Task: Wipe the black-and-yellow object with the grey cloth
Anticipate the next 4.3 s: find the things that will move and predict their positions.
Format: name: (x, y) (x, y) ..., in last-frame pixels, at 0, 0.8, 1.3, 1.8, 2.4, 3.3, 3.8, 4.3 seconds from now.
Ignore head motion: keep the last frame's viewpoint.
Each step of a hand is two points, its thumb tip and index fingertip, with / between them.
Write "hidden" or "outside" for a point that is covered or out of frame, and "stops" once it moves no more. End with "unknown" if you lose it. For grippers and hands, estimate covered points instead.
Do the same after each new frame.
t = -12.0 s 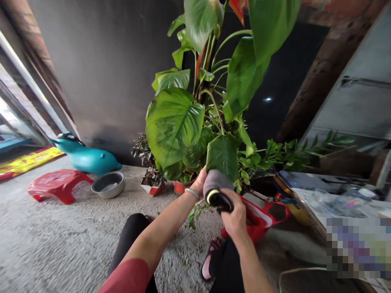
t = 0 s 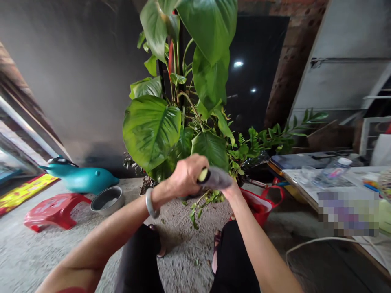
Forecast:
grey cloth with black-and-yellow edge: (214, 177) (190, 190) (198, 202) (204, 211) (185, 149) (192, 219) (186, 217) (183, 191)
left hand: (201, 178)/(204, 172) (188, 191)/(180, 185) (203, 213)/(202, 209) (191, 216)/(190, 215) (163, 171)/(162, 171) (167, 176)/(168, 175) (170, 178)/(172, 177) (172, 180)/(172, 181)

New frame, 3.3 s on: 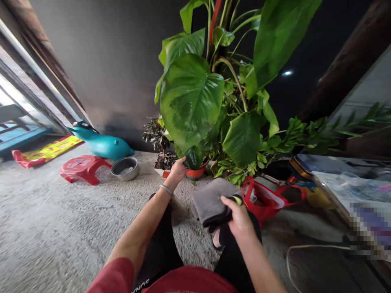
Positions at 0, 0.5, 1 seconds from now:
grey cloth with black-and-yellow edge: (215, 203) (206, 198) (205, 174)
left hand: (188, 156)/(187, 155) (189, 158)/(191, 158) (192, 160)/(191, 162)
right hand: (222, 191)/(226, 190) (215, 190)/(219, 190) (211, 171)/(215, 171)

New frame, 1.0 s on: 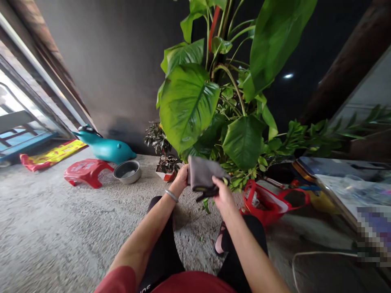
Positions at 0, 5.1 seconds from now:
grey cloth with black-and-yellow edge: (206, 177) (205, 201)
left hand: (193, 163)/(192, 165) (201, 162)/(210, 166)
right hand: (212, 174)/(216, 174) (212, 200)/(211, 196)

